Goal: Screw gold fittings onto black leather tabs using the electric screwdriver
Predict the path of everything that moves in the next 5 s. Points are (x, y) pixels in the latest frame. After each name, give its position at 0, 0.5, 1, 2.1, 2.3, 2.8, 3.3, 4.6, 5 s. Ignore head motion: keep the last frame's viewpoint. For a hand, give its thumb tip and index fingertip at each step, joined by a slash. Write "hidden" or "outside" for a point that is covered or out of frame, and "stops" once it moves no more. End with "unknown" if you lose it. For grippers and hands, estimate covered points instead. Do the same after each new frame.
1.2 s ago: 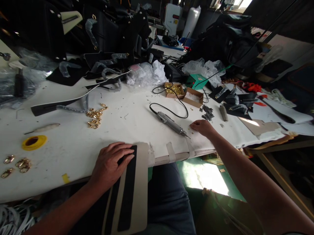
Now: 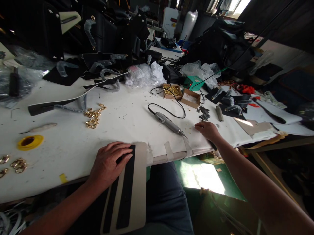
right hand: (196, 127)/(195, 127) (193, 127)/(194, 129) (191, 128)/(192, 130) (196, 125)/(195, 124) (196, 124)/(196, 125) (192, 132)/(194, 136) (191, 132)/(193, 137) (191, 130)/(192, 133) (186, 128)/(188, 132)

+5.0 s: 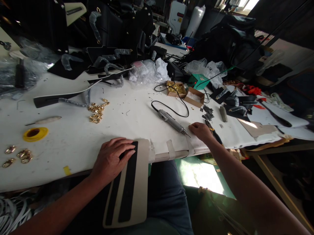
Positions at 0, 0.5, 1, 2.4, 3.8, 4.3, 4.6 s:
beige and black leather panel with straps: (127, 183) (127, 183) (127, 182) (127, 183) (133, 186) (131, 189) (130, 188)
left hand: (132, 150)/(134, 148) (132, 151)/(134, 148) (132, 150)/(134, 148) (132, 150)/(135, 148) (136, 155)/(136, 151) stops
right hand: (189, 127)/(191, 130) (190, 127)/(191, 131) (190, 127)/(191, 131) (194, 132)/(193, 133) (192, 133)/(193, 132) (135, 152)/(136, 154) (136, 152)/(137, 153)

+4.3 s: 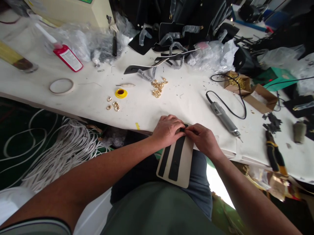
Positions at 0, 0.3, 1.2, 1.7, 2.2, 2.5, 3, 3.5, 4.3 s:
gray electric screwdriver: (225, 119) (225, 119) (225, 119) (225, 119) (233, 114) (243, 109) (227, 110) (224, 112) (223, 113)
right hand: (186, 131)/(185, 133) (186, 131)/(186, 132) (184, 131)/(187, 132) (191, 128)/(189, 127) unknown

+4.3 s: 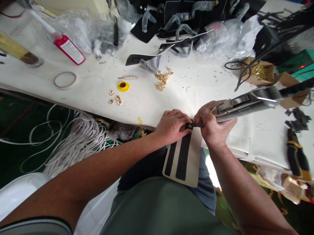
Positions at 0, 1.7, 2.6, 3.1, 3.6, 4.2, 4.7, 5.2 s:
beige and black leather panel with straps: (183, 155) (184, 155) (188, 151) (168, 156) (131, 156) (120, 156) (114, 159) (124, 177)
gray electric screwdriver: (238, 108) (227, 106) (221, 118) stops
gold ring fitting: (119, 102) (119, 102) (119, 102) (119, 102) (119, 102) (119, 102) (122, 104) (136, 148)
small gold screw: (190, 126) hidden hidden (144, 155) hidden hidden hidden hidden
left hand: (190, 131)/(190, 124) (191, 132)/(190, 125) (188, 136)/(183, 129) (142, 151)/(137, 139) (133, 160)/(132, 158) (118, 161)/(117, 161) (112, 162)/(111, 161) (111, 180)/(118, 179)
right hand: (202, 108)/(206, 119) (201, 109)/(201, 120) (219, 140)/(224, 130) (186, 169)/(184, 160) (131, 161)/(127, 150) (118, 109)/(120, 105) (121, 104)/(123, 106) (129, 151)/(138, 147)

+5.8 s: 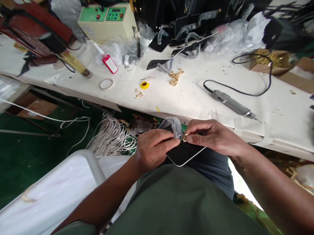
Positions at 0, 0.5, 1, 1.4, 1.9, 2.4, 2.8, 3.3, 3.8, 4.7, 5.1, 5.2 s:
beige and black leather panel with straps: (183, 149) (188, 155) (187, 156) (187, 151) (186, 150) (189, 148) (191, 148) (193, 151) (185, 142) (182, 128) (182, 130) (180, 128)
gold ring fitting: (185, 137) (193, 140) (191, 141) (189, 139) (189, 136) (189, 138) (191, 139) (194, 143) hidden hidden hidden hidden
left hand: (173, 144)/(180, 143) (179, 149)/(185, 147) (179, 149)/(185, 148) (179, 146)/(187, 144) (181, 145)/(185, 142) (183, 144)/(186, 142) (182, 144)/(188, 140) (184, 146)/(194, 142) (193, 132)/(197, 131) (197, 114)/(195, 113) (195, 115)/(192, 110) (193, 113)/(192, 103)
right hand: (187, 141)/(185, 140) (194, 144)/(191, 143) (194, 146)/(189, 145) (192, 143)/(188, 139) (191, 140)/(189, 137) (197, 162)/(190, 141) (197, 145)/(192, 141) (200, 148)/(195, 142) (201, 134)/(206, 138) (199, 111)/(202, 114) stops

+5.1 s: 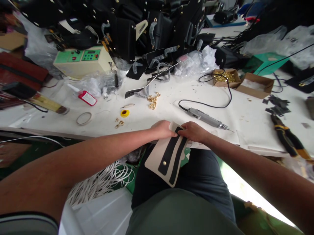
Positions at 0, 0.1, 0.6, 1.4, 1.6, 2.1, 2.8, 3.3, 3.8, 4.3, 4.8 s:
left hand: (177, 137)/(174, 131) (176, 135)/(173, 125) (177, 136)/(177, 131) stops
right hand: (180, 132)/(183, 136) (180, 132)/(183, 136) (180, 132)/(180, 129) (233, 121)/(232, 121) (250, 121)/(249, 120) (248, 121)/(250, 124) (206, 123)/(208, 127) (177, 132)/(179, 135) (177, 133)/(180, 135) (176, 132)/(179, 134) (201, 120)/(207, 113)

